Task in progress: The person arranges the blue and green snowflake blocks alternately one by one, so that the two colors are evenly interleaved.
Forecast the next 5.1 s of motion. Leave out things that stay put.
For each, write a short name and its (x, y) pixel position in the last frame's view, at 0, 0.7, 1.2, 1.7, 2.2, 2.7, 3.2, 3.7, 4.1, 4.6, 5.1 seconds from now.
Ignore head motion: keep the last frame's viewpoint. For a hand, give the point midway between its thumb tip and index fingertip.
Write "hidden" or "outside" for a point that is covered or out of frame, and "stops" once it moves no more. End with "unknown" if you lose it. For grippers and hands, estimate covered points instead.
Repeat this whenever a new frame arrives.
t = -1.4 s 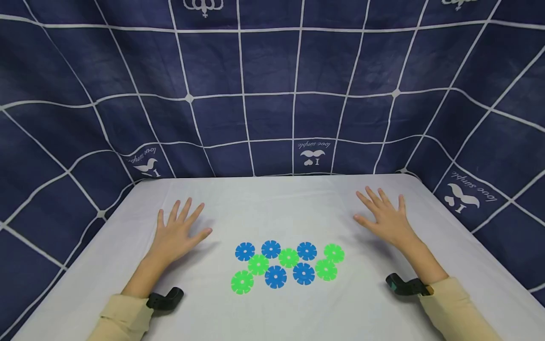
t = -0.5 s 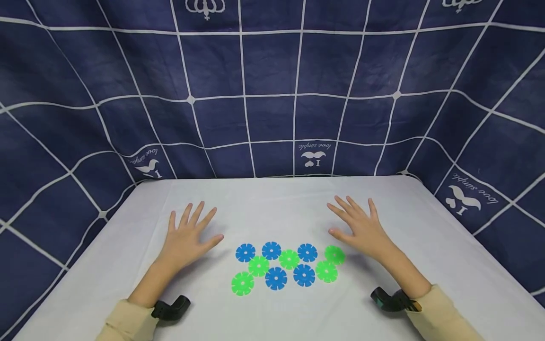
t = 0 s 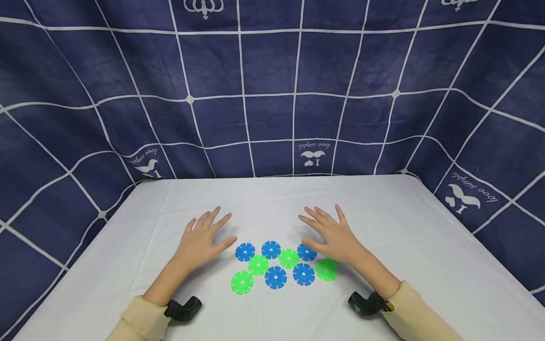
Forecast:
blue snowflake block: (244, 252) (244, 252) (244, 252) (245, 251) (244, 250) (240, 246) (234, 239) (216, 230) stops
left hand: (228, 229) (246, 245) (245, 252) (245, 254) (245, 254) (240, 248) (232, 237) (213, 228) stops
right hand: (299, 230) (275, 250) (282, 258) (282, 261) (280, 263) (280, 262) (281, 257) stops

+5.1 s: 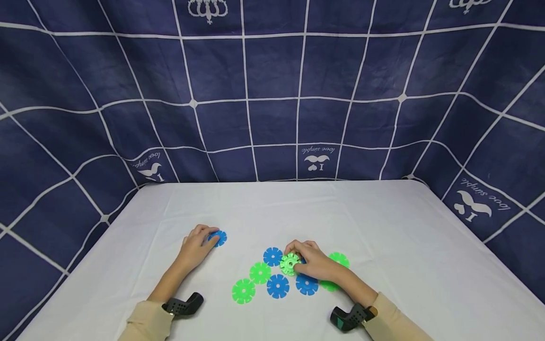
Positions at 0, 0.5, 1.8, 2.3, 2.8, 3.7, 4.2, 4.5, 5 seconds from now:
green snowflake block: (290, 262) (291, 263) (262, 241) (246, 236) (241, 236) stops
right hand: (286, 265) (287, 265) (258, 246) (241, 241) (237, 240) stops

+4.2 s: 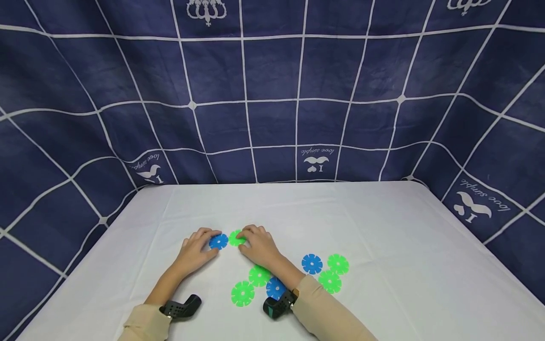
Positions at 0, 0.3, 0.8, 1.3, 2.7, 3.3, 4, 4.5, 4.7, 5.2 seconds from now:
right hand: (232, 244) (232, 244) (232, 244) (243, 243) (271, 260) (275, 255) (274, 258) (274, 258) (275, 258) (273, 252)

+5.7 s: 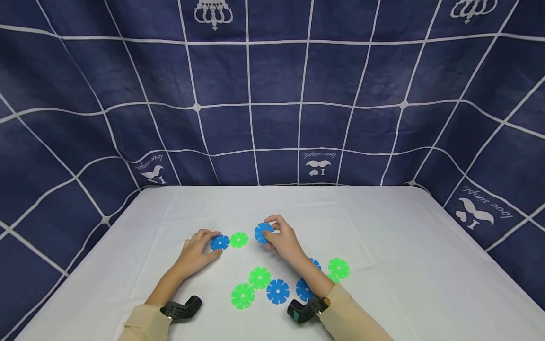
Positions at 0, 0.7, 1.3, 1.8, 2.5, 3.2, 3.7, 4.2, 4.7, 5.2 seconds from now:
right hand: (260, 229) (256, 236) (253, 240) (253, 241) (253, 241) (250, 242) (250, 241) (250, 237) (242, 248) (249, 266)

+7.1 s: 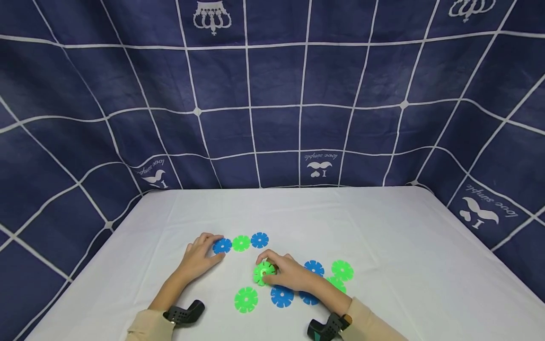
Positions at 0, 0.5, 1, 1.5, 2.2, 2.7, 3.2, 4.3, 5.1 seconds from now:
green snowflake block: (265, 273) (269, 264) (277, 248) (283, 237) (282, 238) (279, 237) stops
right hand: (255, 276) (260, 263) (271, 244) (282, 237) (279, 239) (274, 245) (272, 246) (271, 247) (274, 262)

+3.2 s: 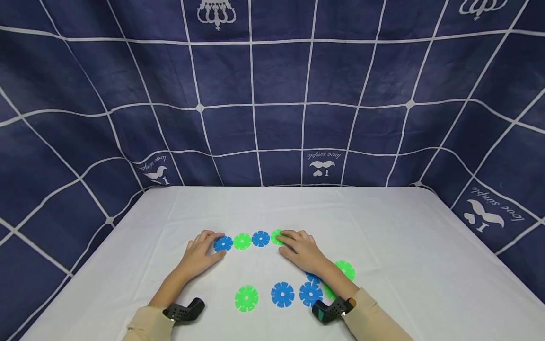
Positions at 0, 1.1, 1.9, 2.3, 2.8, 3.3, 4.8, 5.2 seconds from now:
blue snowflake block: (283, 294) (283, 294) (283, 294) (283, 294) (283, 294) (281, 293) (298, 253) (295, 252)
right hand: (274, 245) (273, 247) (275, 262) (273, 284) (273, 291) (273, 294) (292, 252) (291, 249)

